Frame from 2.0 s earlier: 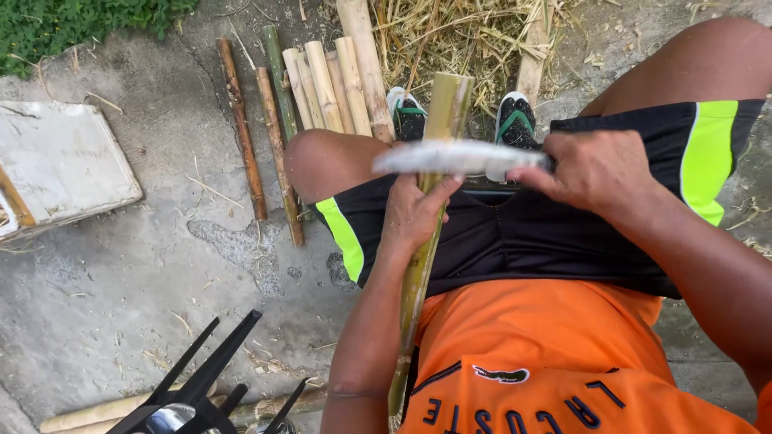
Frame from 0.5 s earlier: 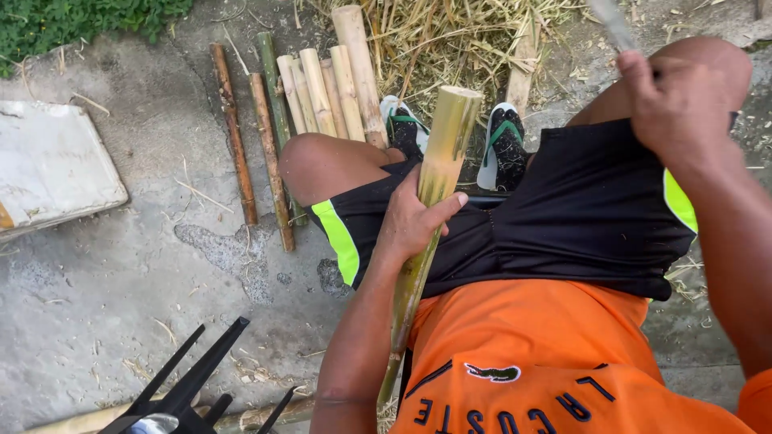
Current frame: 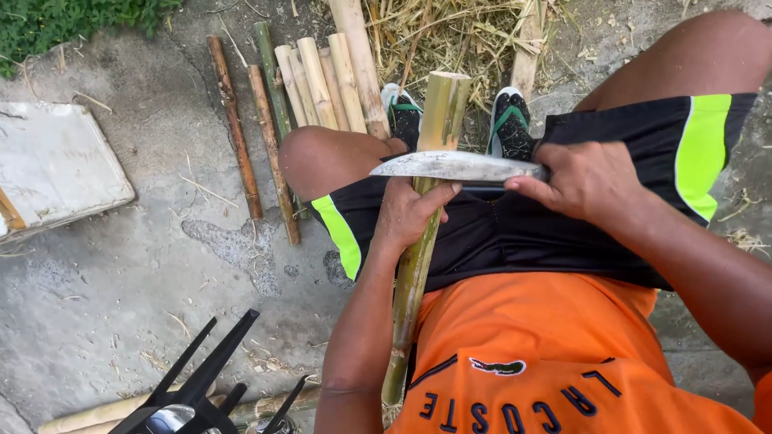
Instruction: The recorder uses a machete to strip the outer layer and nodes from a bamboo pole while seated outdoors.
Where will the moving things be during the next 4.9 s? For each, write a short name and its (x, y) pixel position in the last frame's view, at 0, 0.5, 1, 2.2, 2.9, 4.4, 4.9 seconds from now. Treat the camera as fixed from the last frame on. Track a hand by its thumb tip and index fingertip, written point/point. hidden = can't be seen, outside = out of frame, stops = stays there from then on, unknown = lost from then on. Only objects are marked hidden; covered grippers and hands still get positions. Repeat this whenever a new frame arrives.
steel machete: (479, 168) (496, 142) (635, 34) (486, 161) (531, 80) (492, 145) (686, 18)
left hand: (459, 186)/(451, 166) (466, 183)/(449, 164) (461, 185)/(444, 169) (466, 187)/(447, 181) (467, 192)/(448, 186) (458, 193)/(452, 192) (459, 204)/(450, 204)
right hand: (511, 185)/(547, 170) (529, 171)/(568, 167) (624, 78)/(648, 103) (524, 195)/(555, 175) (585, 107)/(610, 113) (528, 170)/(556, 157) (694, 56)/(687, 78)

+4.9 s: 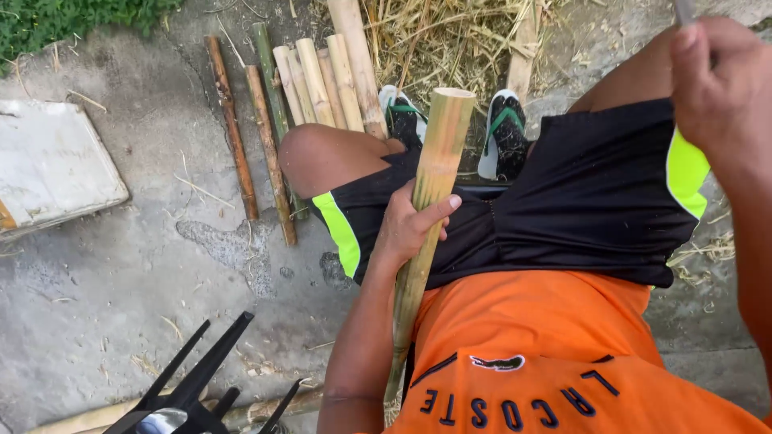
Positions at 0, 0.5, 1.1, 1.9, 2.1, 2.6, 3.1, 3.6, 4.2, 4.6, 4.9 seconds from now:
steel machete: (683, 12) (582, 34) (631, 20) (571, 42) (495, 141) (658, 14) (481, 162) (472, 177) (500, 112) (504, 123) (469, 174)
left hand: (457, 202)/(447, 202) (463, 196)/(451, 195) (461, 194)/(449, 190) (448, 191)/(437, 180) (449, 187)/(441, 186) (451, 199)/(445, 183) (458, 191)/(444, 180) (459, 191)/(443, 183) (455, 195)/(447, 190) (454, 190)/(441, 176) (459, 188)/(447, 179)
right hand: (691, 51)/(684, 73) (581, 100)/(615, 111) (639, 73)/(645, 100) (592, 86)/(614, 115) (532, 162)/(561, 155) (650, 66)/(666, 107) (514, 181)/(549, 164) (507, 198)/(547, 180) (538, 136)/(573, 139) (547, 157)/(574, 155) (503, 196)/(540, 186)

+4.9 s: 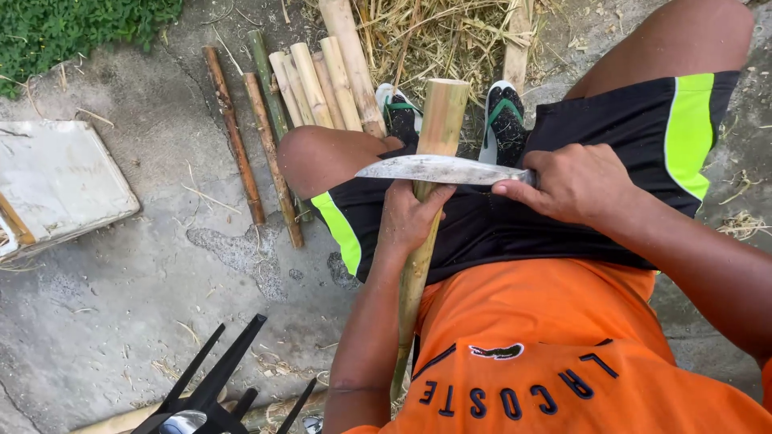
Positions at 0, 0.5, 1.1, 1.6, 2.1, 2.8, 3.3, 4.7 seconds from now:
steel machete: (464, 171) (623, 21) (469, 156) (495, 116) (515, 57) (639, 24) (481, 158) outside
right hand: (499, 191)/(536, 180) (646, 73)/(671, 103) (506, 180)/(542, 159) (535, 152)/(562, 141) (562, 116)/(587, 114) (627, 80)/(653, 62) (521, 189)/(544, 181) (644, 58)/(669, 75)

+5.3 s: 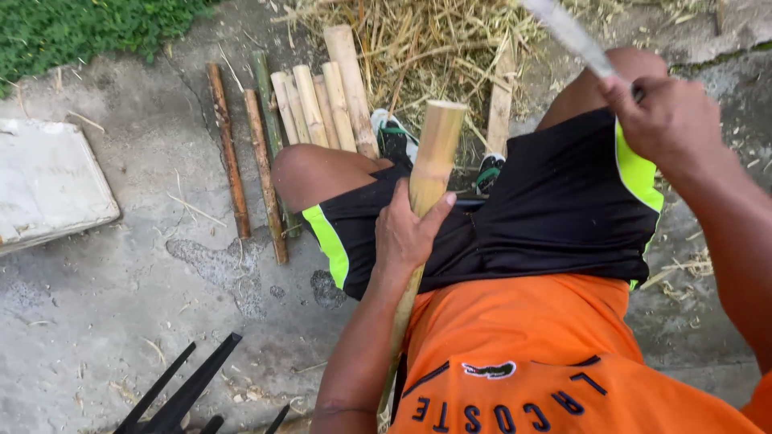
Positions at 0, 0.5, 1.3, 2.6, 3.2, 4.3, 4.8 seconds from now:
steel machete: (581, 43) (528, 71) (514, 94) (503, 138) (466, 186) (609, 46) (473, 180)
left hand: (452, 200)/(426, 191) (451, 196)/(419, 195) (453, 204)/(439, 185) (452, 207)/(440, 183) (456, 207)/(449, 199) (454, 218)/(447, 185) (464, 204)/(445, 188)
right hand: (605, 90)/(636, 118) (561, 112)/(585, 127) (561, 140)/(584, 136) (540, 173)/(572, 156) (499, 203)/(534, 188) (627, 88)/(649, 111) (505, 199)/(541, 183)

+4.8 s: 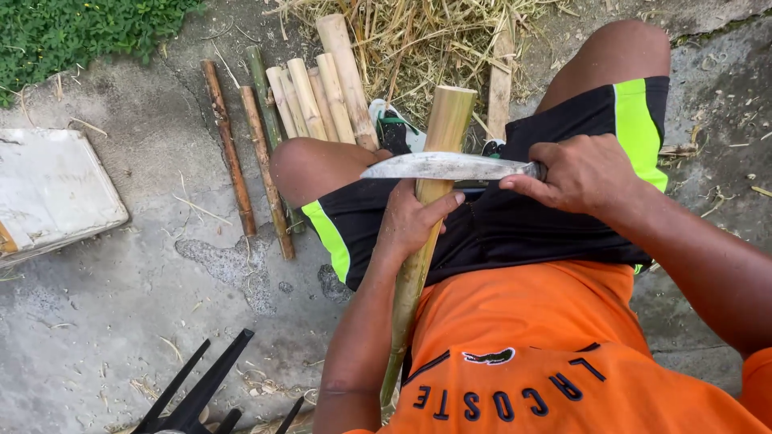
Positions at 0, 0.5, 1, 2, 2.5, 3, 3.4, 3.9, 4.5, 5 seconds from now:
steel machete: (470, 166) (472, 164) (483, 125) (463, 172) (527, 85) (460, 168) (514, 104) (452, 184) (452, 169) (484, 124)
left hand: (461, 191)/(443, 175) (458, 190)/(440, 171) (448, 189)/(437, 169) (443, 179)/(438, 172) (454, 199)/(441, 178) (457, 188)/(433, 176) (456, 198)/(440, 179) (458, 191)/(430, 181) (462, 194)/(435, 167) (461, 200)/(438, 166)
right hand: (504, 185)/(541, 167) (512, 177)/(542, 153) (525, 156)/(562, 148) (498, 196)/(532, 187) (568, 122)/(612, 119) (498, 191)/(533, 180) (550, 138)/(596, 129) (488, 203)/(536, 187) (488, 188)/(539, 180) (525, 135)/(573, 129)

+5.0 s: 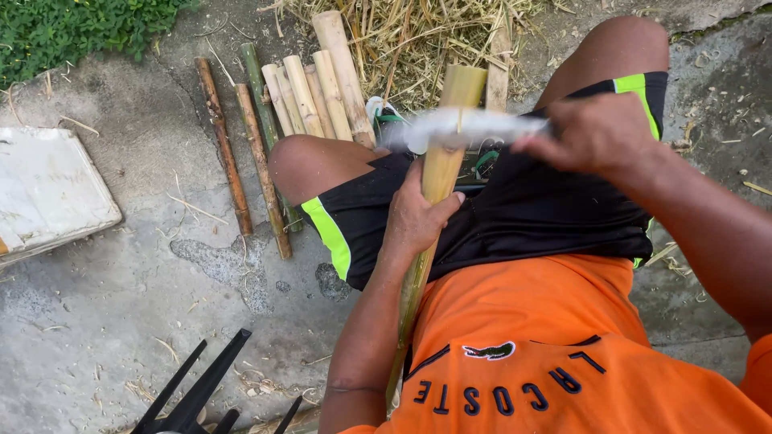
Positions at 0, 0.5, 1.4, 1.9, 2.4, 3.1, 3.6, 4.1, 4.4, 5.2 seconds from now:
steel machete: (485, 125) (468, 164) (461, 158) (501, 62) (514, 60) (461, 153) (605, 27) (455, 157) (467, 162) (466, 158)
left hand: (462, 199)/(439, 166) (456, 200)/(438, 176) (458, 185)/(424, 164) (453, 183)/(434, 171) (449, 183)/(434, 170) (448, 184)/(442, 171) (437, 205)/(436, 179) (445, 197)/(439, 178) (450, 204)/(440, 184) (447, 203)/(436, 177)
right hand: (525, 135)/(573, 130) (502, 179)/(543, 160) (493, 179)/(545, 169) (542, 113)/(572, 113) (548, 105)/(580, 113) (498, 167)/(547, 165) (621, 62)/(647, 90) (489, 180)/(532, 173) (502, 178)/(540, 153) (502, 173)/(543, 155)

